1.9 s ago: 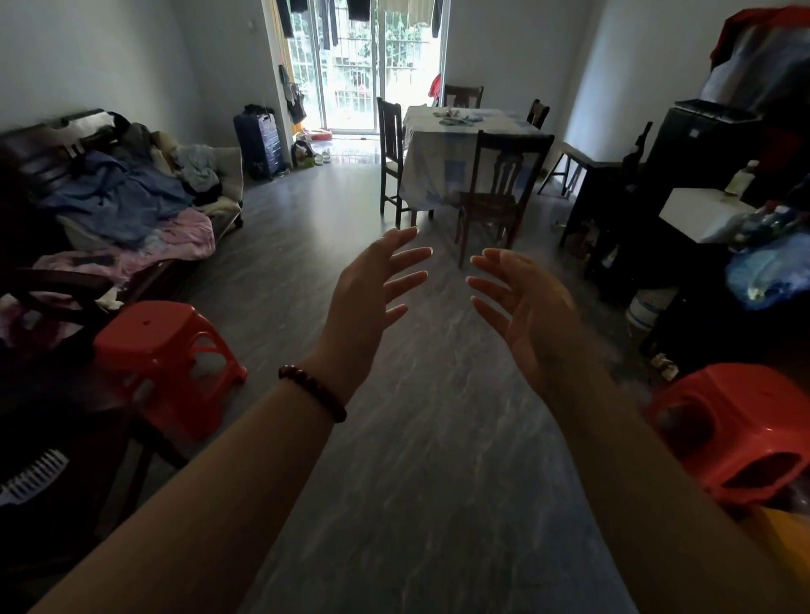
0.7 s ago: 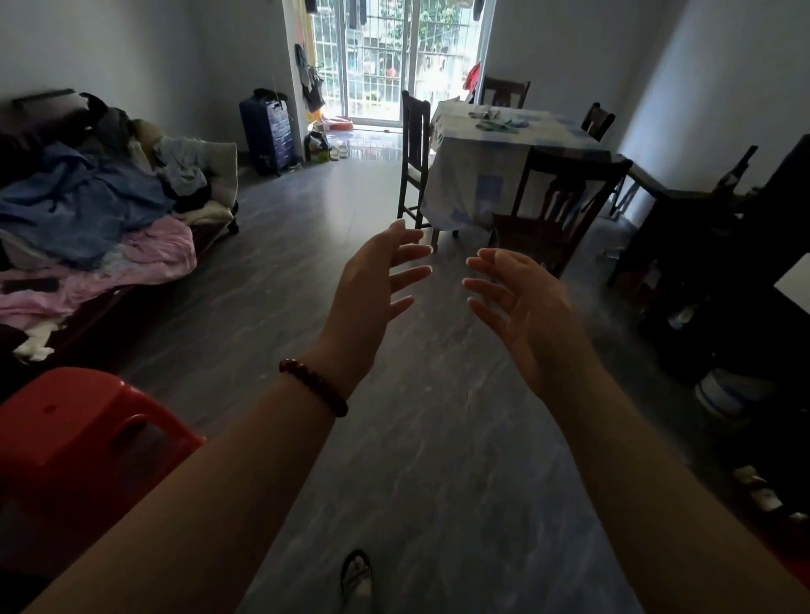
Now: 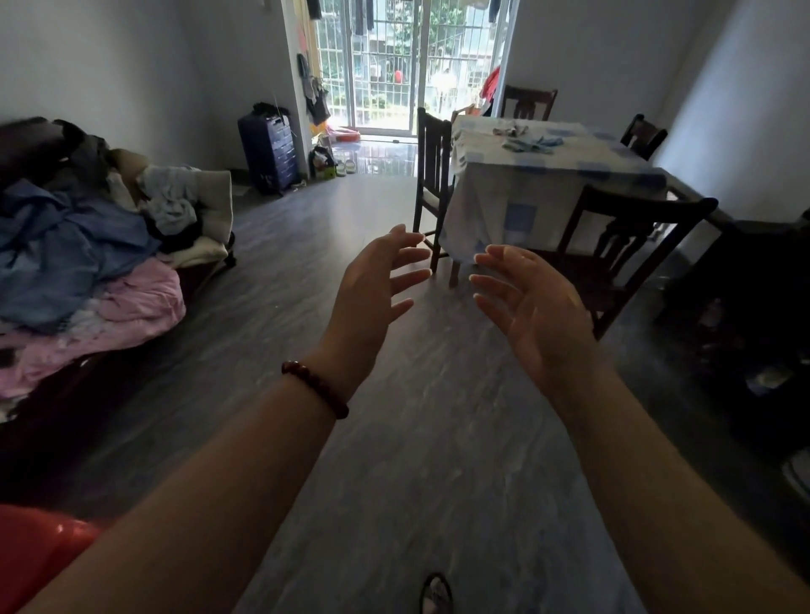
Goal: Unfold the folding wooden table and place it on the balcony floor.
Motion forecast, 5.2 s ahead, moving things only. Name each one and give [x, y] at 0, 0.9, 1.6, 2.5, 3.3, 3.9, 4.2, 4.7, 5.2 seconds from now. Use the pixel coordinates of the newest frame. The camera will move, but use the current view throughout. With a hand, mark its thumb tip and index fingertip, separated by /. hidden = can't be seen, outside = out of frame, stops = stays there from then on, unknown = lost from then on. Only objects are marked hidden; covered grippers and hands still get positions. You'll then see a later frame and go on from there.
left hand: [401, 226]/[431, 238] [388, 99]/[403, 108] [354, 69]/[365, 75] [367, 50]/[374, 55] [362, 39]/[368, 44] [371, 38]/[376, 41] [374, 33]/[377, 37] [387, 33]/[391, 36] [400, 34]/[404, 36]
right hand: [501, 250]/[486, 249] [429, 114]/[423, 117] [380, 80]/[377, 82] [383, 58]/[380, 58] [375, 46]/[373, 45] [381, 43]/[380, 43] [382, 37]/[381, 37] [394, 38]/[394, 37] [407, 37]/[407, 37]

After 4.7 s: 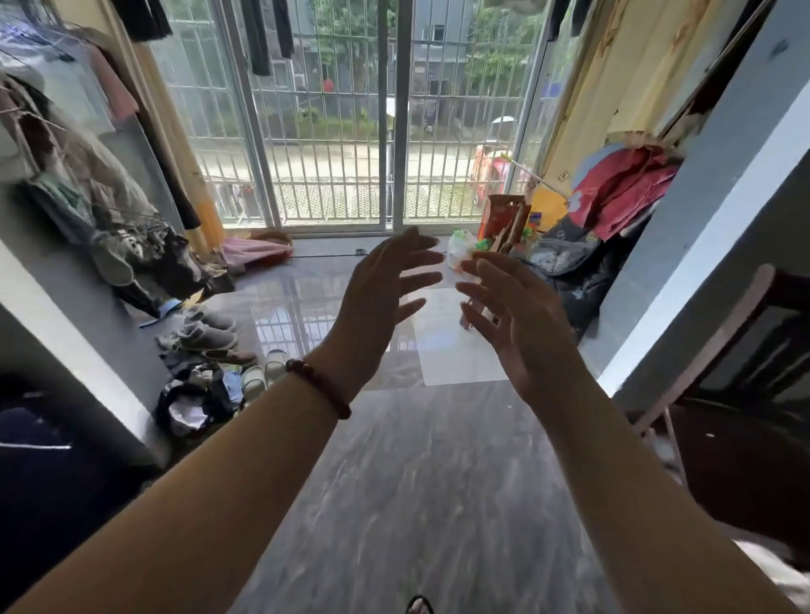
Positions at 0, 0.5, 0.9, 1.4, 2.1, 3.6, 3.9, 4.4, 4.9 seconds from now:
left hand: [412, 226]/[443, 242] [438, 146]/[455, 158] [443, 106]/[455, 117] [479, 103]/[489, 111] [503, 95]/[510, 97] [522, 167]/[523, 169] [521, 188]/[522, 190] [520, 209]/[517, 213] [514, 223]/[514, 225]
right hand: [476, 261]/[470, 253] [476, 161]/[471, 163] [473, 123]/[466, 121] [499, 115]/[495, 111] [514, 103]/[512, 100] [522, 170]/[523, 165] [524, 189]/[524, 188] [520, 211]/[521, 209] [516, 229]/[517, 231]

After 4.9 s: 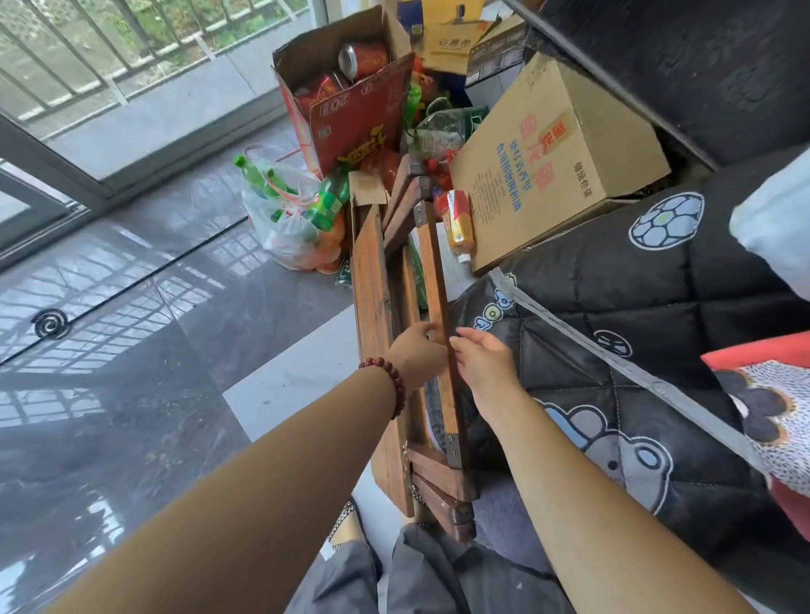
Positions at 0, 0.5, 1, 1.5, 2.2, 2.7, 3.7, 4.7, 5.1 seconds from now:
folding wooden table: [408, 339] [406, 335] [388, 343] [349, 357] [253, 393] [135, 443] [60, 516] [20, 567] [5, 591]
left hand: [444, 351]/[436, 320] [453, 364]/[433, 353] [409, 370]/[399, 364] [339, 402]/[327, 394] [169, 475]/[174, 462] outside outside outside outside
right hand: [450, 340]/[453, 329] [438, 346]/[426, 348] [398, 349]/[388, 355] [324, 385]/[318, 383] [148, 455]/[172, 436] outside outside outside outside

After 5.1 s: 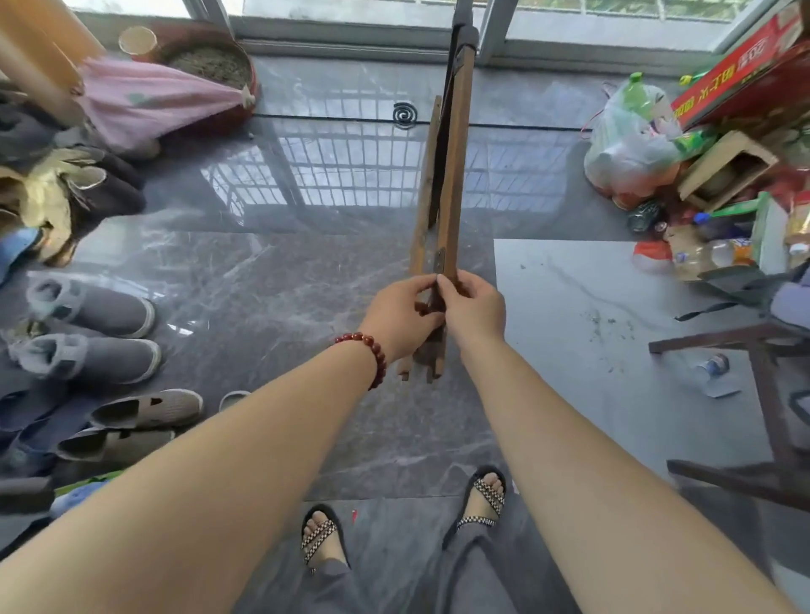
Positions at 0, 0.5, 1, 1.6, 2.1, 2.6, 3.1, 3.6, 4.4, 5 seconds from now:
folding wooden table: [442, 222] [441, 234] [452, 256] [431, 295] [440, 319] [435, 322] [438, 318] [448, 314] stops
left hand: [442, 312]/[444, 274] [438, 330]/[432, 273] [451, 352]/[451, 294] [418, 365]/[425, 310] [428, 365]/[438, 319] [420, 363]/[429, 318] [404, 363]/[429, 319] [396, 355]/[431, 315] [406, 347]/[446, 317] [440, 368]/[441, 311]
right hand: [445, 274]/[445, 268] [454, 328]/[436, 303] [440, 338]/[459, 297] [420, 355]/[443, 312] [426, 351]/[456, 322] [431, 365]/[450, 324] [442, 367]/[455, 321] [475, 369]/[470, 330] [439, 349]/[456, 332] [433, 349]/[453, 322]

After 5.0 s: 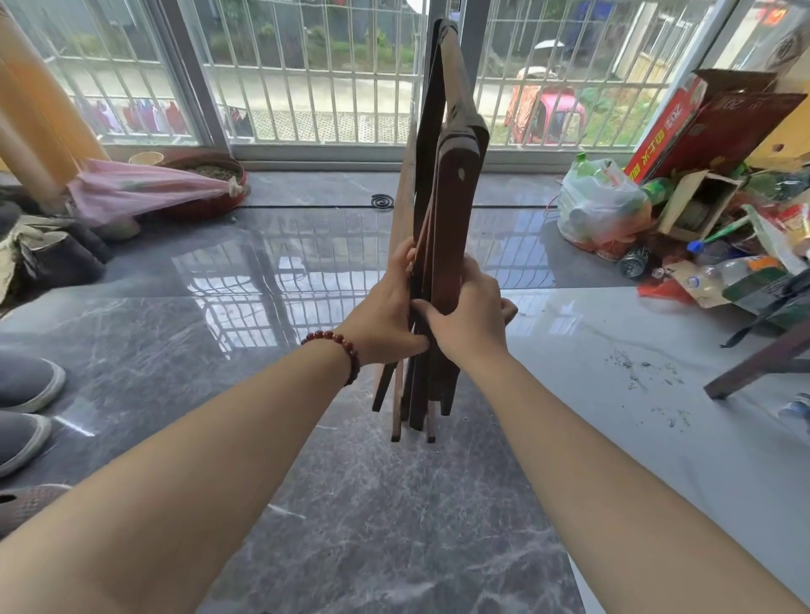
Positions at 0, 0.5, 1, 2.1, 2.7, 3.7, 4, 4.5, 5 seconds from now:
folding wooden table: [434, 234] [427, 228] [432, 232] [433, 231] [442, 227] [446, 231] [452, 226] [448, 183] [455, 116]
left hand: [431, 336]/[421, 232] [437, 317]/[418, 231] [433, 298]/[426, 232] [414, 291]/[422, 236] [424, 288]/[435, 232] [463, 296]/[447, 223] [442, 253]/[459, 213] [463, 102]/[485, 148] [501, 106]/[478, 151]
right hand: [416, 297]/[441, 253] [405, 273]/[432, 253] [410, 266]/[428, 244] [413, 266]/[425, 260] [431, 256]/[448, 250] [428, 284]/[452, 261] [435, 217]/[467, 190] [433, 217]/[462, 196] [440, 189]/[465, 181]

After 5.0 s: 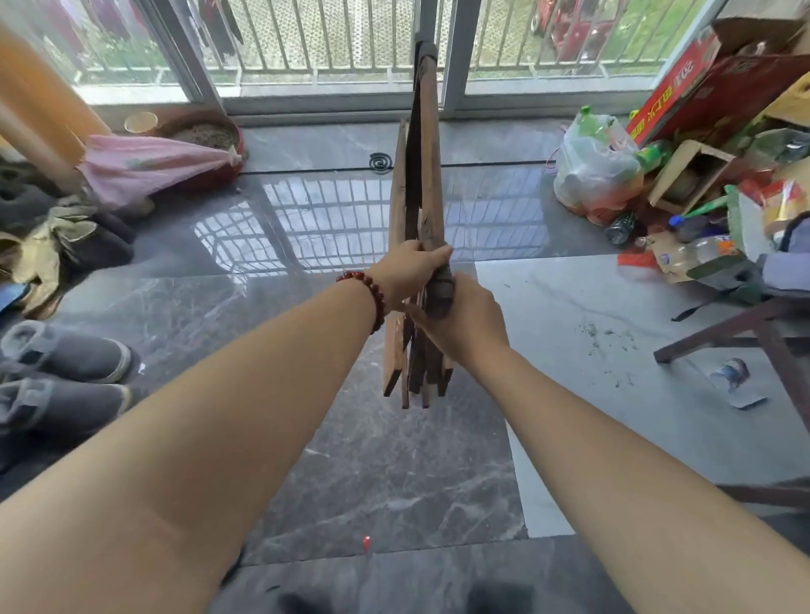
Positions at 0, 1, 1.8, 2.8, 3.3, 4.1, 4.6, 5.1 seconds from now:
folding wooden table: [421, 234] [423, 178] [411, 164] [431, 259] [428, 294] [423, 306] [429, 296] [438, 295]
left hand: [453, 241]/[440, 253] [458, 243]/[440, 250] [445, 233]/[437, 248] [425, 359]/[423, 321] [423, 355]/[415, 310] [396, 369]/[391, 338] [396, 370]/[393, 336] [404, 369]/[402, 336]
right hand: [409, 299]/[430, 278] [428, 294]/[430, 282] [399, 301]/[417, 273] [439, 354]/[448, 325] [433, 354]/[449, 328] [425, 402]/[438, 379] [420, 399]/[422, 396] [420, 394]/[425, 389]

